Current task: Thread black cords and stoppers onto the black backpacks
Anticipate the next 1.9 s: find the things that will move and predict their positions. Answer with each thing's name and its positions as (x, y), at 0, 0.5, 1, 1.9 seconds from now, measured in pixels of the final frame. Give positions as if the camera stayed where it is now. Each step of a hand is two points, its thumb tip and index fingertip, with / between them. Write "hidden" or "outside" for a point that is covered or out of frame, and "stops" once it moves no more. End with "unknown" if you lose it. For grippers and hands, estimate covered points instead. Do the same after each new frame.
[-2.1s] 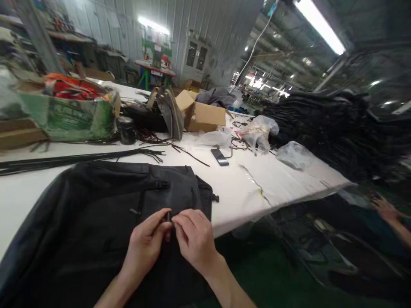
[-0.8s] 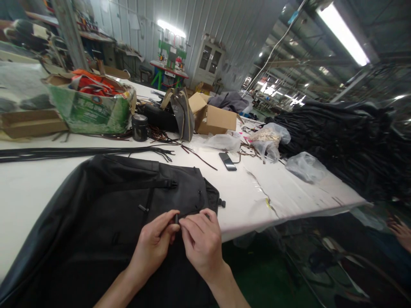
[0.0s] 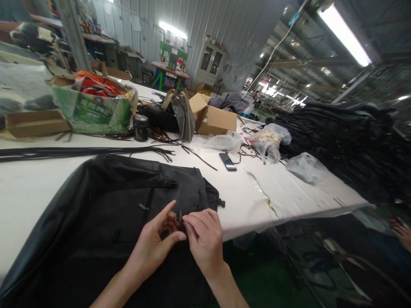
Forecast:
black cord stopper: (180, 218) (177, 219) (183, 211) (192, 198)
black drawstring cord: (182, 224) (180, 224) (176, 215) (170, 197)
left hand: (182, 231)/(176, 202) (178, 219)/(171, 232) (168, 220)/(168, 229) (151, 190)/(141, 206)
right hand: (188, 219)/(183, 221) (185, 220)/(181, 224) (168, 225)/(166, 211) (190, 202)/(186, 194)

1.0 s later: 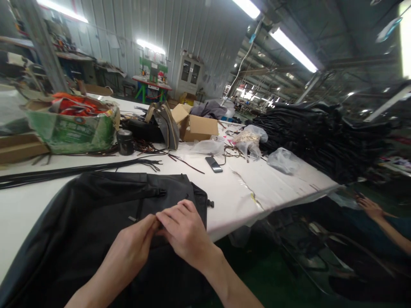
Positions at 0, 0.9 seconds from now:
black cord stopper: (171, 214) (179, 201)
black drawstring cord: (165, 218) (157, 202)
left hand: (157, 224)/(158, 233) (138, 196)/(130, 214)
right hand: (158, 227)/(155, 215) (178, 204)/(173, 198)

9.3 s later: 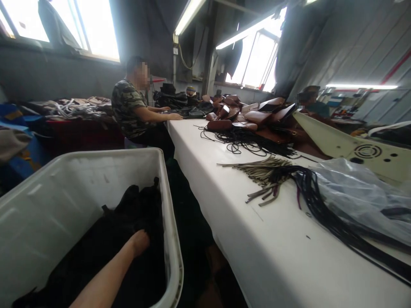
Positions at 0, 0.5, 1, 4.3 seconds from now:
black backpack: (122, 244) outside hidden hidden
left hand: (146, 254)/(146, 249) (0, 214)/(23, 216) unknown

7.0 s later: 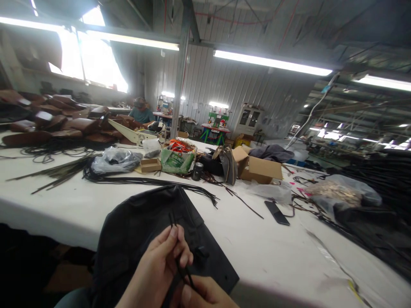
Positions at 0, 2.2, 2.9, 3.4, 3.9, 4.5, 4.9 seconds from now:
black backpack: (154, 244) (154, 274) (156, 259) (158, 249) (159, 254) (156, 252) (155, 252)
black drawstring cord: (180, 267) (213, 275) (202, 229) (218, 281) outside outside outside
left hand: (180, 226)/(179, 236) outside outside (161, 301)/outside unknown
right hand: (183, 294)/outside (204, 250)/(200, 252) (195, 226)/(192, 225) (215, 281)/(211, 292) outside outside outside

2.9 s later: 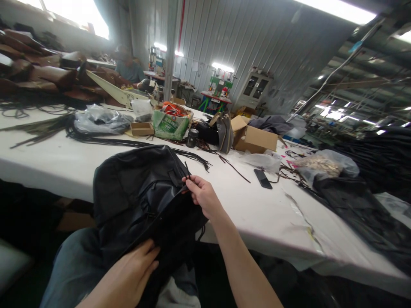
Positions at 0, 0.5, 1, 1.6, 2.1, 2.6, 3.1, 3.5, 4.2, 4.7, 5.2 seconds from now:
black drawstring cord: (191, 184) (202, 222) (168, 255) (161, 249) (156, 252) (193, 244) (194, 240) (193, 240) (192, 234) stops
left hand: (152, 259)/(161, 253) (153, 235)/(152, 247) unknown
right hand: (185, 180)/(182, 181) (200, 222)/(196, 230) (163, 258)/(164, 268) (158, 257)/(160, 267) (156, 258)/(153, 267) (193, 251)/(191, 239) (196, 240)/(190, 246) (197, 238)/(192, 237) (195, 234)/(192, 236) (191, 232)/(188, 236) (193, 234)/(188, 241)

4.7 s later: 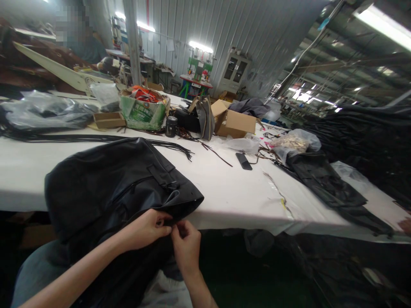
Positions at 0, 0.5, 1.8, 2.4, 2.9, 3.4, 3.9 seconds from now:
black backpack: (119, 198) (119, 199) (116, 203) (114, 209) stops
black drawstring cord: (173, 225) (174, 226) (172, 224) (178, 225) (162, 222) (163, 216) (157, 216)
left hand: (171, 228)/(175, 225) (174, 219)/(177, 223) (164, 221)/(179, 197) (163, 242)/(173, 223) (168, 224)/(179, 218) (171, 222)/(175, 223) (163, 218)/(165, 231)
right hand: (174, 224)/(171, 228) (176, 226)/(172, 233) (176, 222)/(167, 233) (185, 225)/(176, 214) (168, 240)/(164, 214) (167, 231)/(175, 201) (160, 233)/(162, 204)

